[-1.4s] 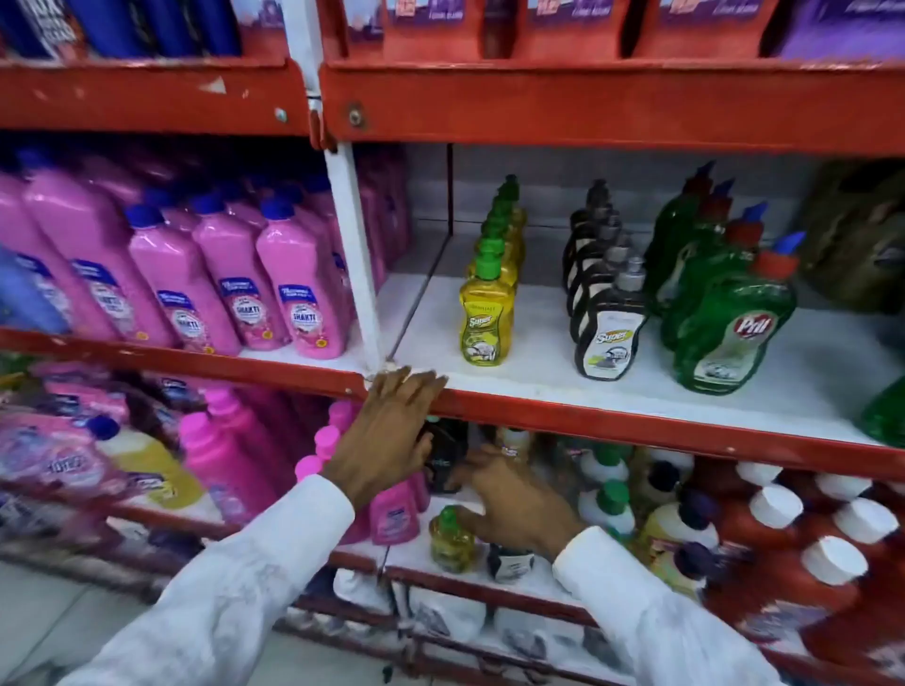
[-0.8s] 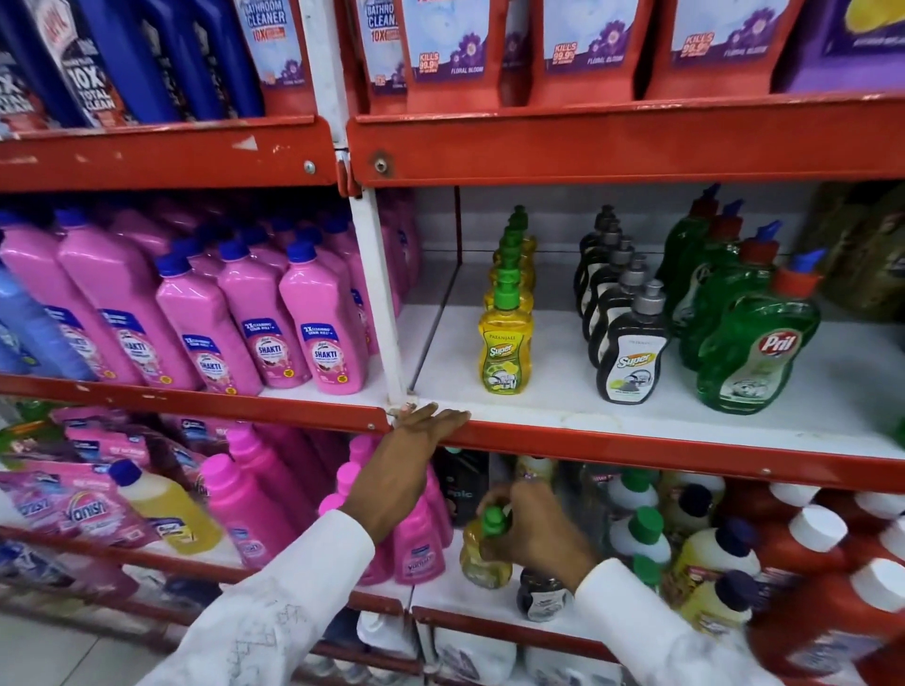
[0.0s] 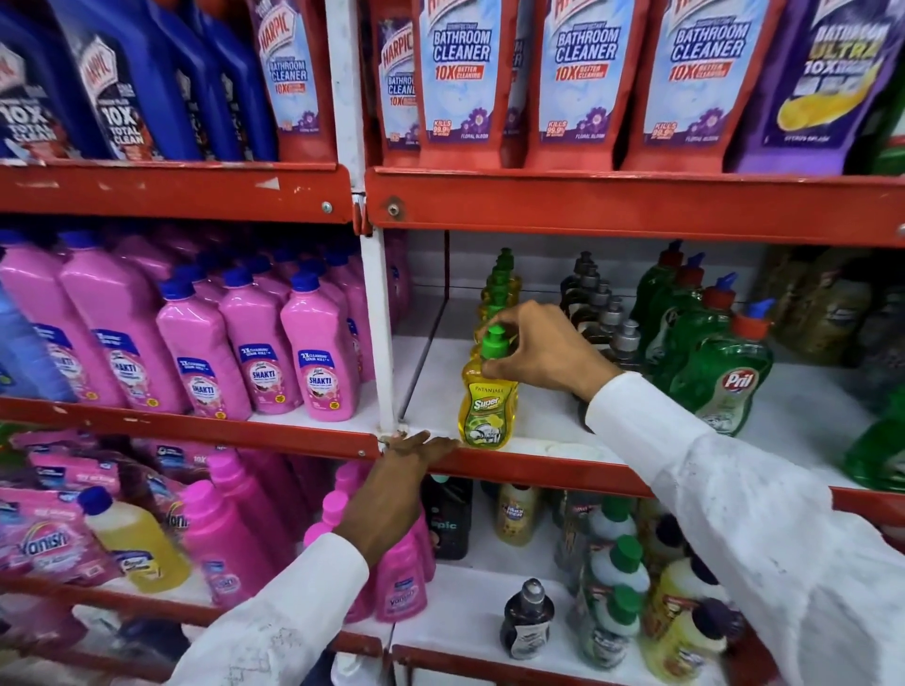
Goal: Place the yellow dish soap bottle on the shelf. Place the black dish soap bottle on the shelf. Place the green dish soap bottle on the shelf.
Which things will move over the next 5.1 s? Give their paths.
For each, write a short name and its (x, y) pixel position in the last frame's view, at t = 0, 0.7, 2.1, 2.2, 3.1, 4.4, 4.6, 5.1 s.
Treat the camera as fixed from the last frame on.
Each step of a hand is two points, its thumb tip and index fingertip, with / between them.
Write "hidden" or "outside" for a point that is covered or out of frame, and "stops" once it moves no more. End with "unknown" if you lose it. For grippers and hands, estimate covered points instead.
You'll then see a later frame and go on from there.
black dish soap bottle with grey cap: (526, 622) (526, 622) (626, 409) stops
green Pril dish soap bottle: (881, 446) (881, 446) (881, 446) (881, 446) outside (759, 410) stops
left hand: (394, 484)/(455, 432) (496, 514)/(498, 456) (508, 518)/(496, 452) (511, 516)/(496, 453) (740, 518)/(735, 461) (711, 455)/(697, 417) (712, 456)/(699, 421) (723, 458)/(706, 418)
right hand: (478, 371)/(483, 342) (563, 530)/(558, 518) (613, 369)/(633, 355) (609, 379)/(627, 363) (878, 431)/outside (749, 466)/(752, 421) (755, 466)/(759, 424) (757, 467)/(773, 421)

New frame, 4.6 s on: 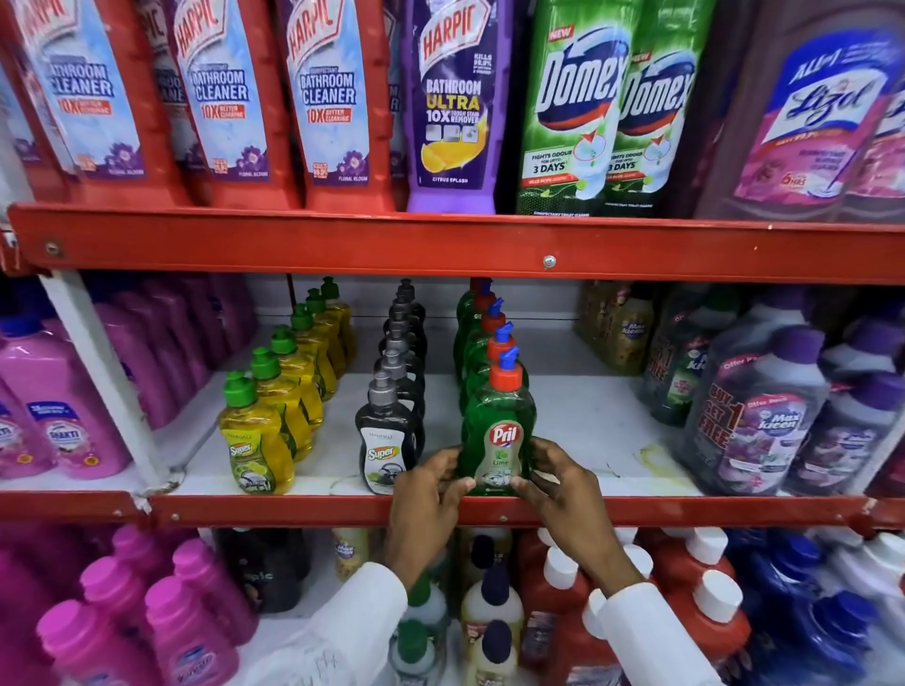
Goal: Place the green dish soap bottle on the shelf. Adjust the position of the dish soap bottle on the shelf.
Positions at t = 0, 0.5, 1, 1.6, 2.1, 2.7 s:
left hand: (473, 478)/(466, 444) (480, 480)/(470, 441) (371, 470)/(344, 429) (378, 482)/(369, 455) (232, 474)/(240, 458) (247, 483)/(246, 446)
right hand: (514, 484)/(518, 442) (515, 485)/(532, 438) (408, 469)/(414, 429) (416, 472)/(419, 445) (345, 476)/(344, 463) (279, 474)/(282, 444)

